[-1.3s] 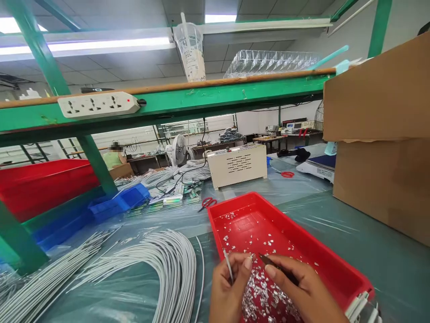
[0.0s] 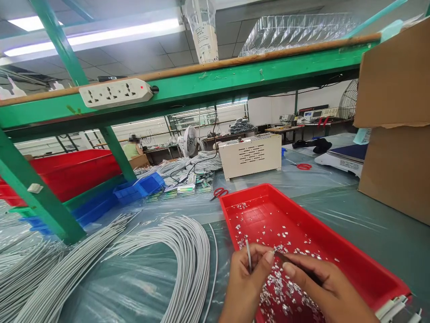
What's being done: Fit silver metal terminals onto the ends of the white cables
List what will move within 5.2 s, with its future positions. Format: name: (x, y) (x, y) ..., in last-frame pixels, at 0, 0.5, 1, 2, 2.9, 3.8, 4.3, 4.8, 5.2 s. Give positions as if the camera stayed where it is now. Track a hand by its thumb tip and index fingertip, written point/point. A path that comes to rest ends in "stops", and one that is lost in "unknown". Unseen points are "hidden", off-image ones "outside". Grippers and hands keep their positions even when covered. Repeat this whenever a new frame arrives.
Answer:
dark metal tweezers: (296, 265) (296, 267) (296, 268) (314, 259) (313, 257) (330, 272) (318, 267) (307, 262) (299, 259)
white cable: (271, 256) (272, 259) (265, 262) (277, 271) (290, 267) (276, 293) hidden hidden hidden
white cable: (249, 257) (246, 253) (247, 263) (264, 289) (268, 264) (257, 248) (261, 242) stops
left hand: (271, 251)/(273, 257) (278, 257)/(278, 263) (274, 258)/(276, 260) (287, 270)/(290, 269) (289, 264)/(295, 283) (272, 251)/(274, 250) (259, 243)/(262, 244) (264, 247)/(270, 251) (262, 246)/(268, 249)
right hand: (281, 264)/(267, 248) (281, 269)/(268, 254) (282, 268)/(269, 256) (287, 266)/(289, 263) (288, 264)/(290, 264) (303, 271)/(301, 277) unknown

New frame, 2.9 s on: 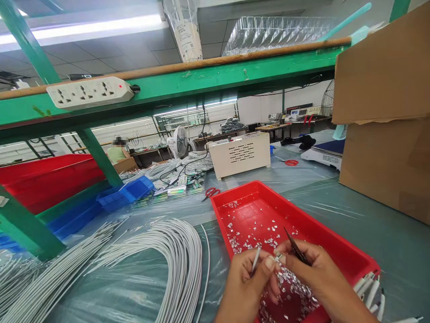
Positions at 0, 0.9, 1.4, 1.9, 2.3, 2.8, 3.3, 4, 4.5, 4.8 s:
dark metal tweezers: (297, 249) (312, 261) (301, 257) (292, 254) (285, 251) (279, 257) (280, 257) (280, 261) (289, 255) (293, 260)
white cable: (276, 260) (264, 286) hidden hidden hidden hidden hidden hidden hidden hidden
white cable: (256, 259) (246, 245) (249, 239) (251, 244) (250, 242) (255, 250) (257, 248) (259, 255) (262, 257) (265, 258)
left hand: (275, 257)/(282, 274) (259, 246)/(262, 245) (247, 240)/(251, 240) (252, 243)/(258, 246) (250, 242)/(256, 245) (258, 248)/(262, 250) (258, 246)/(266, 258) (259, 257)/(263, 257) (261, 260)/(268, 259) (262, 265)/(270, 263)
right hand: (275, 258)/(277, 257) (288, 263)/(287, 269) unknown

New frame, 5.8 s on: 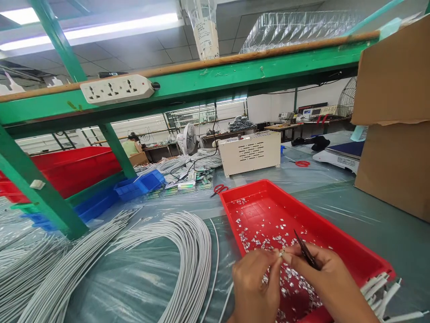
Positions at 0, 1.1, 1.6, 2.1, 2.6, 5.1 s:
dark metal tweezers: (306, 251) (307, 251) (308, 249) (308, 248) (307, 247) (370, 236)
white cable: (279, 255) (280, 255) (276, 257) (280, 256) (271, 253) hidden
left hand: (275, 260)/(284, 262) (276, 260)/(285, 259) (279, 259)/(285, 251) (281, 254)/(290, 261) (277, 245)/(286, 258) (252, 311)/(259, 286)
right hand: (283, 256)/(284, 254) (284, 255)/(284, 255) (287, 254)/(291, 253) (287, 254)/(290, 254) (289, 249)/(285, 246) (336, 223)/(332, 225)

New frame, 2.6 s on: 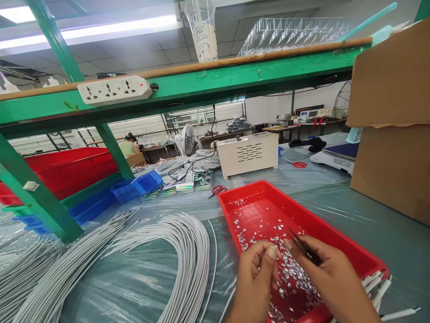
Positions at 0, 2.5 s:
dark metal tweezers: (304, 248) (365, 236)
left hand: (275, 245)/(284, 258) (251, 312)/(258, 287)
right hand: (287, 249)/(283, 246) (332, 223)/(329, 225)

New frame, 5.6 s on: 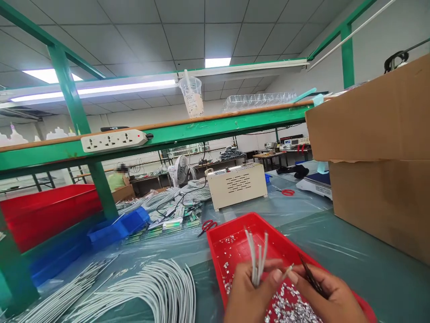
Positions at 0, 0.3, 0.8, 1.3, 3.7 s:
dark metal tweezers: (311, 277) (306, 284) (298, 283) (295, 283) hidden
left hand: (278, 269)/(271, 261) (279, 271)/(275, 265) (270, 261)/(276, 268) (273, 263)/(277, 274) unknown
right hand: (287, 275)/(284, 276) (280, 289)/(280, 275) (280, 282)/(273, 269) (277, 288)/(268, 271) unknown

